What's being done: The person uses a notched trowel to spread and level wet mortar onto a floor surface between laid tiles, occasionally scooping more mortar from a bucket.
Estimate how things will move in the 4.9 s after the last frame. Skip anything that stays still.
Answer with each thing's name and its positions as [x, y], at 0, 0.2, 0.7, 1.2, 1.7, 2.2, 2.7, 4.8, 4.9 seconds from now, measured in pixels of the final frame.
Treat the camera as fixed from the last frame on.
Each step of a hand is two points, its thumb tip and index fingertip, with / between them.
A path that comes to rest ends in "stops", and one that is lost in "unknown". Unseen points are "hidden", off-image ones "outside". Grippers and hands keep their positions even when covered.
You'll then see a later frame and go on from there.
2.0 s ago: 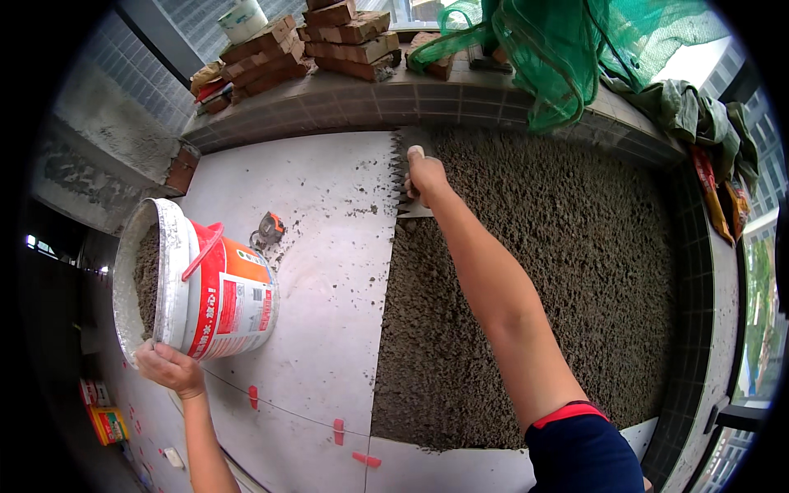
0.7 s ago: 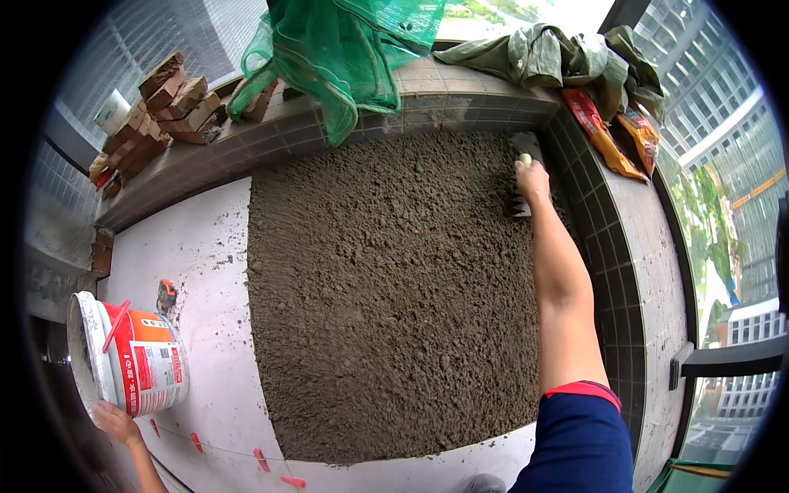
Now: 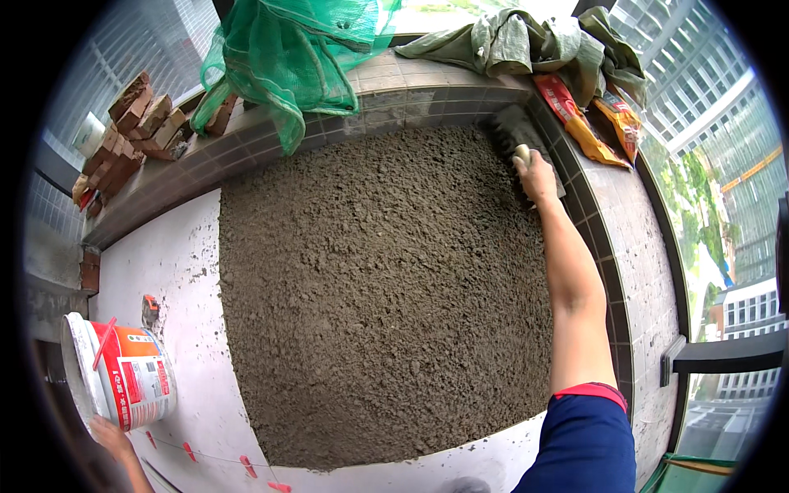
notched steel trowel with pale handle: [525, 150] [521, 171] [473, 165] [290, 200] [253, 279] [291, 414] [271, 372] [233, 404] [245, 419]
left hand: [96, 413]/[93, 416] [95, 418]/[90, 420] [98, 426]/[94, 428] [99, 420]/[100, 427] [96, 415]/[97, 424] [106, 405]/[100, 411] [110, 399]/[100, 404] [95, 406]/[94, 409] [94, 404]/[94, 408]
right hand: [515, 161]/[526, 157] [531, 167]/[543, 170] [483, 150]/[491, 158] [291, 187]/[308, 183] [248, 272]/[265, 252] [300, 420]/[310, 399] [278, 399]/[289, 382] [207, 374]/[233, 358] [217, 391]/[245, 371]

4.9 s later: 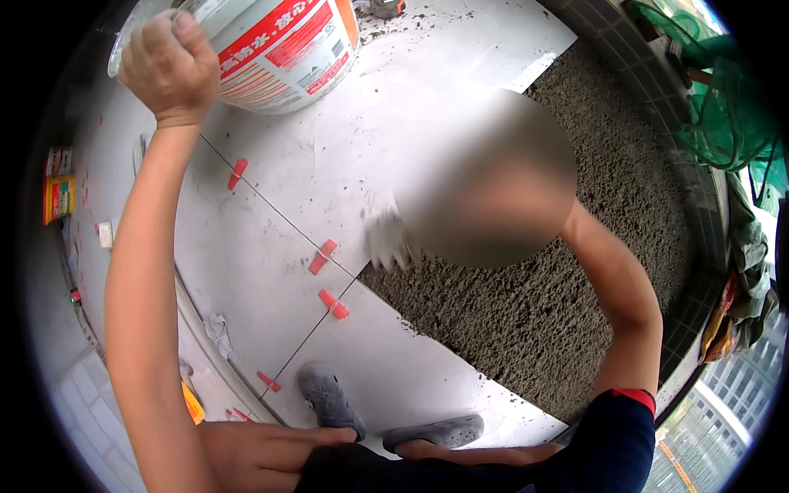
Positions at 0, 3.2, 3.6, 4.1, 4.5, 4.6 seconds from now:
notched steel trowel with pale handle: [432, 232] [486, 373] [551, 403] [528, 432] [574, 361] [569, 344]
left hand: [188, 14]/[176, 20] [319, 170]/[291, 122] [344, 187]/[333, 147] [342, 177]/[335, 142] [339, 185]/[326, 143] [346, 186]/[333, 143]
right hand: [460, 183]/[485, 190] [479, 403]/[478, 406] [545, 415]/[539, 418] [527, 439]/[518, 440] [580, 367]/[565, 369] [574, 350]/[558, 353]

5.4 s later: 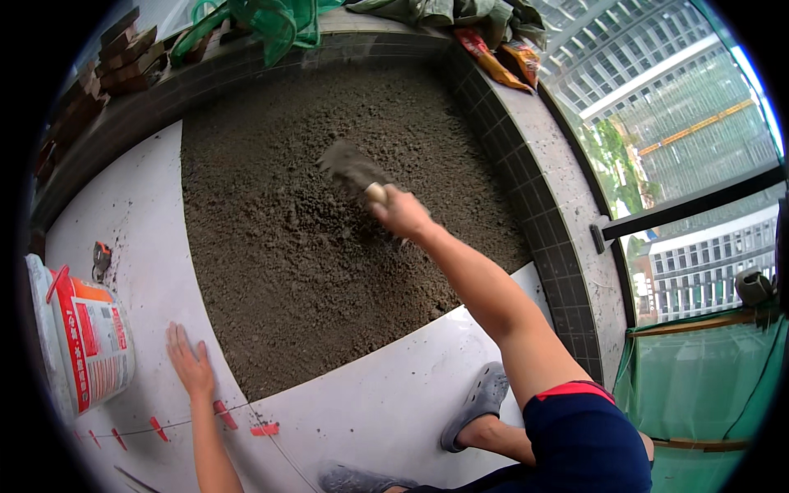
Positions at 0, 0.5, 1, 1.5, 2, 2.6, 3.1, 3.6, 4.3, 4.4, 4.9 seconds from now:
notched steel trowel with pale handle: [362, 181] [503, 290] [474, 211] [272, 241] [435, 127] [453, 102] [450, 93] [413, 88] [248, 111] [236, 116] [221, 130]
left hand: [202, 342]/[179, 327] [198, 334]/[176, 321] [198, 324]/[176, 310] [200, 320]/[179, 309] [194, 329]/[174, 319] [185, 331]/[168, 326] [180, 336]/[165, 331] [184, 334]/[169, 328] [189, 329]/[173, 322] stops
right hand: [373, 207]/[384, 201] [519, 281]/[508, 289] [488, 202]/[476, 208] [272, 272]/[283, 261] [430, 129]/[440, 136] [462, 106]/[471, 101] [458, 91]/[467, 89] [418, 82]/[427, 80] [253, 107]/[255, 104] [237, 115]/[241, 109] [218, 134]/[227, 121]

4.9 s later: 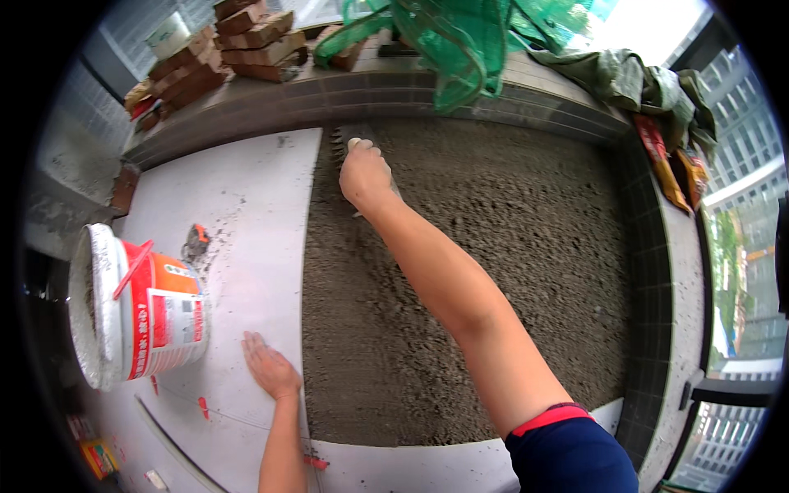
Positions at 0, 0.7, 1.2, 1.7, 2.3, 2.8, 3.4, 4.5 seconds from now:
notched steel trowel with pale handle: [355, 160] [600, 222] [408, 392] [580, 280] [634, 304] [614, 295] [631, 308] [621, 388]
left hand: [270, 350]/[254, 336] [270, 344]/[252, 332] [272, 335]/[253, 324] [272, 329]/[245, 316] [292, 362]/[265, 342] [285, 361]/[257, 341] [288, 363]/[260, 343] [287, 347]/[261, 328]
right hand: [350, 165]/[364, 152] [607, 232]/[617, 228] [448, 397]/[445, 388] [591, 312]/[599, 305] [643, 326]/[654, 319] [632, 319]/[644, 312] [642, 329]/[654, 323] [619, 407]/[623, 404]

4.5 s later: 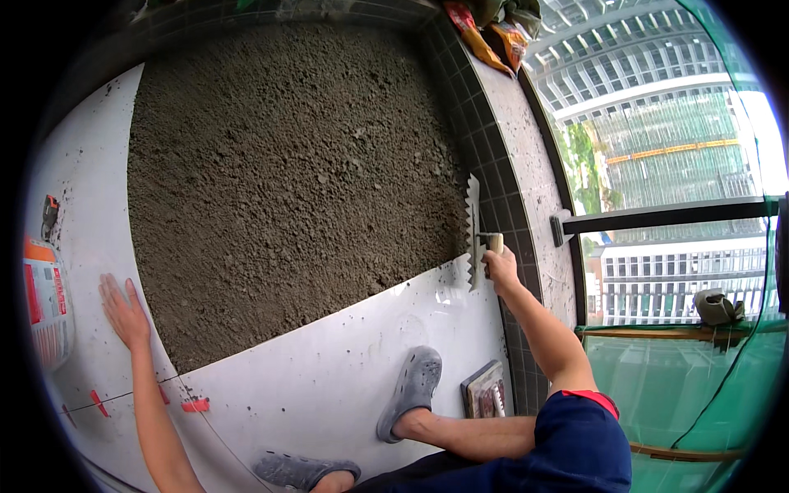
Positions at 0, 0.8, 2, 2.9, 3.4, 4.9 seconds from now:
notched steel trowel with pale handle: [478, 237] [359, 269] [324, 302] [348, 393] [270, 275] hidden
left hand: [131, 282]/[108, 275] [132, 280]/[109, 273] [134, 275]/[110, 267] [165, 358]/[132, 322] [265, 375]/[216, 365] [242, 363]/[221, 353]
right hand: [484, 255]/[487, 253] [399, 292]/[401, 275] [371, 309]/[369, 296] [389, 395]/[379, 381] [313, 290]/[307, 276] unknown

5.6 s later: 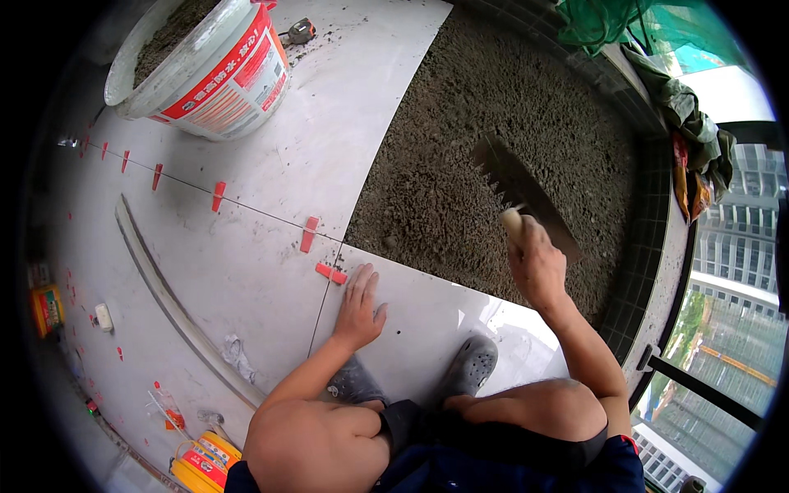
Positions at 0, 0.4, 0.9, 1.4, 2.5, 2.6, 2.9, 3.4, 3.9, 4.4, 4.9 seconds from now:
notched steel trowel with pale handle: [520, 200] [445, 237] [489, 93] [464, 106] [372, 192] [375, 190] [441, 194] [417, 212] [610, 245] [525, 231] [511, 285]
left hand: [385, 307]/[374, 274] [347, 308]/[321, 272] [344, 318]/[314, 278] [343, 321]/[314, 278] [348, 310]/[321, 269] [347, 310]/[320, 269] [344, 310]/[319, 271] [337, 307]/[315, 265] [343, 308]/[325, 267] [345, 303]/[310, 268] [408, 280]/[363, 247]
right hand: [513, 243]/[527, 218] [460, 276]/[467, 259] [499, 114]/[507, 118] [478, 89]/[484, 106] [346, 219]/[360, 212] [345, 217]/[360, 208] [418, 215]/[432, 208] [406, 243]/[413, 230] [605, 240]/[605, 243] [540, 247]/[540, 256] [517, 316]/[518, 313]

